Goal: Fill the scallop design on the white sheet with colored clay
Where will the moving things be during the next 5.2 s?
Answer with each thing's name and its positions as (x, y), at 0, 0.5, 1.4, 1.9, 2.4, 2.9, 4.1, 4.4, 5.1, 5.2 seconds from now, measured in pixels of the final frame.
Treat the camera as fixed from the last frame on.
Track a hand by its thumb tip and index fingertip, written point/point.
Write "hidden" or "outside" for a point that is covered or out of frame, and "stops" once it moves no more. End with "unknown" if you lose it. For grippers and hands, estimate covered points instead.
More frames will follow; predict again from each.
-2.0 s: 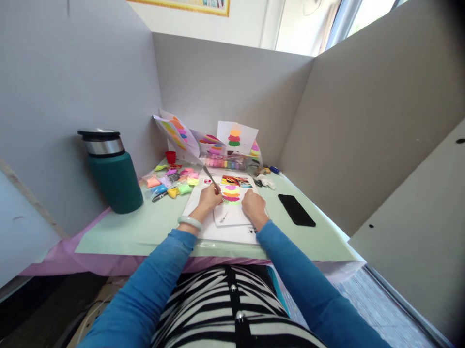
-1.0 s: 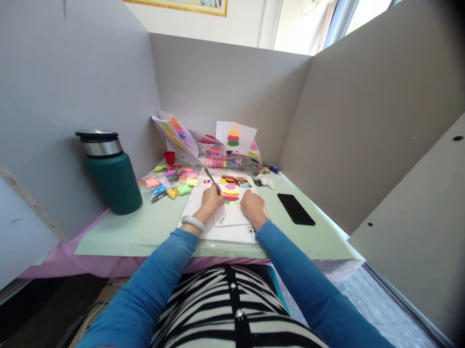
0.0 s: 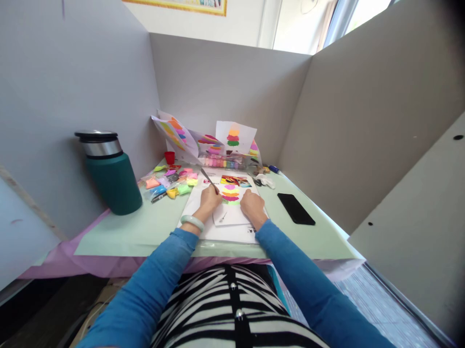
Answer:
white sheet with colored clay scallop design: (232, 204) (232, 204) (232, 204) (232, 204) (232, 204) (232, 204) (231, 204) (222, 197) (223, 192) (223, 191)
slim clay sculpting tool: (211, 181) (211, 181) (208, 182) (208, 182) (207, 182) (228, 177) (250, 185) (258, 180) (249, 186) hidden
left hand: (218, 196)/(219, 194) (219, 196)/(220, 193) (216, 197)/(217, 194) (216, 197)/(217, 194) (216, 197)/(217, 193) (230, 190)/(231, 198) (218, 187)/(213, 183) (212, 193)/(212, 187) (211, 180)/(209, 179) (210, 180)/(208, 180)
right hand: (247, 198)/(248, 195) (247, 198)/(248, 195) (247, 198)/(247, 195) (247, 198)/(248, 196) (247, 198)/(247, 195) (235, 187)/(232, 192) (251, 186)/(246, 193) (258, 183)/(252, 187) (248, 185)/(244, 192) (242, 186)/(241, 194)

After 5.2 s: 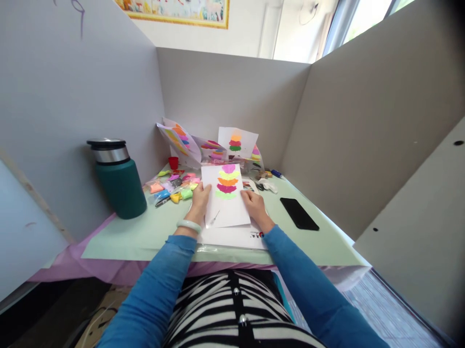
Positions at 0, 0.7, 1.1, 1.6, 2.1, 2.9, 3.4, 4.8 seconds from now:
white sheet with colored clay scallop design: (225, 195) (229, 192) (230, 192) (230, 192) (230, 192) (230, 193) (230, 191) (229, 186)

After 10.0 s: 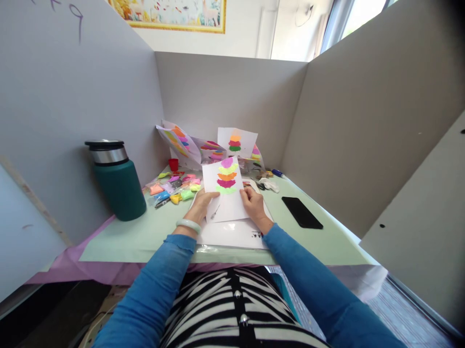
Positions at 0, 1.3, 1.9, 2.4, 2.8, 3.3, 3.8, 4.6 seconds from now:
white sheet with colored clay scallop design: (225, 189) (225, 189) (225, 191) (229, 197) (231, 199) (230, 203) stops
left hand: (221, 193)/(219, 186) (222, 193)/(219, 182) (221, 193)/(216, 184) (223, 200)/(219, 191) (214, 201)/(214, 190) (210, 202)/(212, 192) (212, 199)/(215, 194) (185, 199)/(185, 193)
right hand: (242, 191)/(243, 197) (243, 190)/(244, 197) (242, 191)/(243, 197) (246, 196)/(244, 187) (248, 194)/(245, 193) (258, 193)/(255, 193) (259, 199)/(256, 196) (258, 203)/(254, 200)

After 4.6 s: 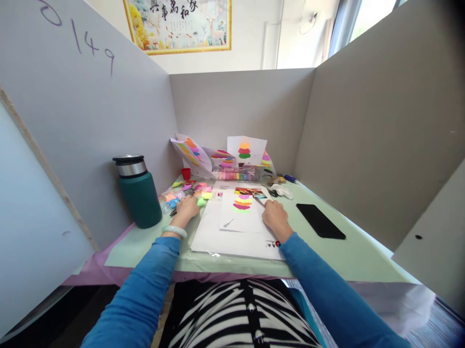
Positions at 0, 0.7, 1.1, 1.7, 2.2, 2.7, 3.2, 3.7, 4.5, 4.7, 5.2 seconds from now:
small bag of lavender clay: hidden hidden hidden hidden hidden hidden hidden hidden (189, 190) (187, 186) (198, 190)
left hand: (198, 207)/(197, 201) (211, 197)/(211, 191) (207, 196)/(205, 197) (203, 196)/(202, 197) (207, 201)/(206, 203) (192, 203)/(193, 202) (193, 202)/(194, 200) (193, 199)/(193, 200) (180, 192)/(182, 184) (180, 190)/(183, 182) (198, 192)/(196, 184)

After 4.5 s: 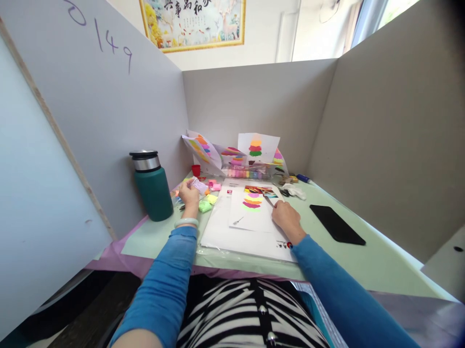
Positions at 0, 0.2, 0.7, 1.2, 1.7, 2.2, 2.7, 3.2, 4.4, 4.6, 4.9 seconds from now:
small bag of lavender clay: (199, 187) (198, 183) (208, 186) (205, 186) (251, 200) (248, 196) (251, 191) (254, 187) stops
left hand: (191, 188)/(193, 181) (191, 186)/(194, 178) (208, 189)/(206, 181) (204, 183)/(205, 184) (252, 194)/(255, 189) (246, 194)/(245, 191) (251, 193)/(250, 196) (250, 193)/(250, 195) (252, 195)/(253, 195) stops
right hand: (279, 210)/(276, 208) (279, 209)/(276, 208) (279, 209)/(276, 208) (278, 209)/(276, 208) (260, 189)/(256, 192) (256, 195)/(255, 199) (251, 198)/(250, 202) (250, 198)/(248, 197) (254, 197)/(253, 200) stops

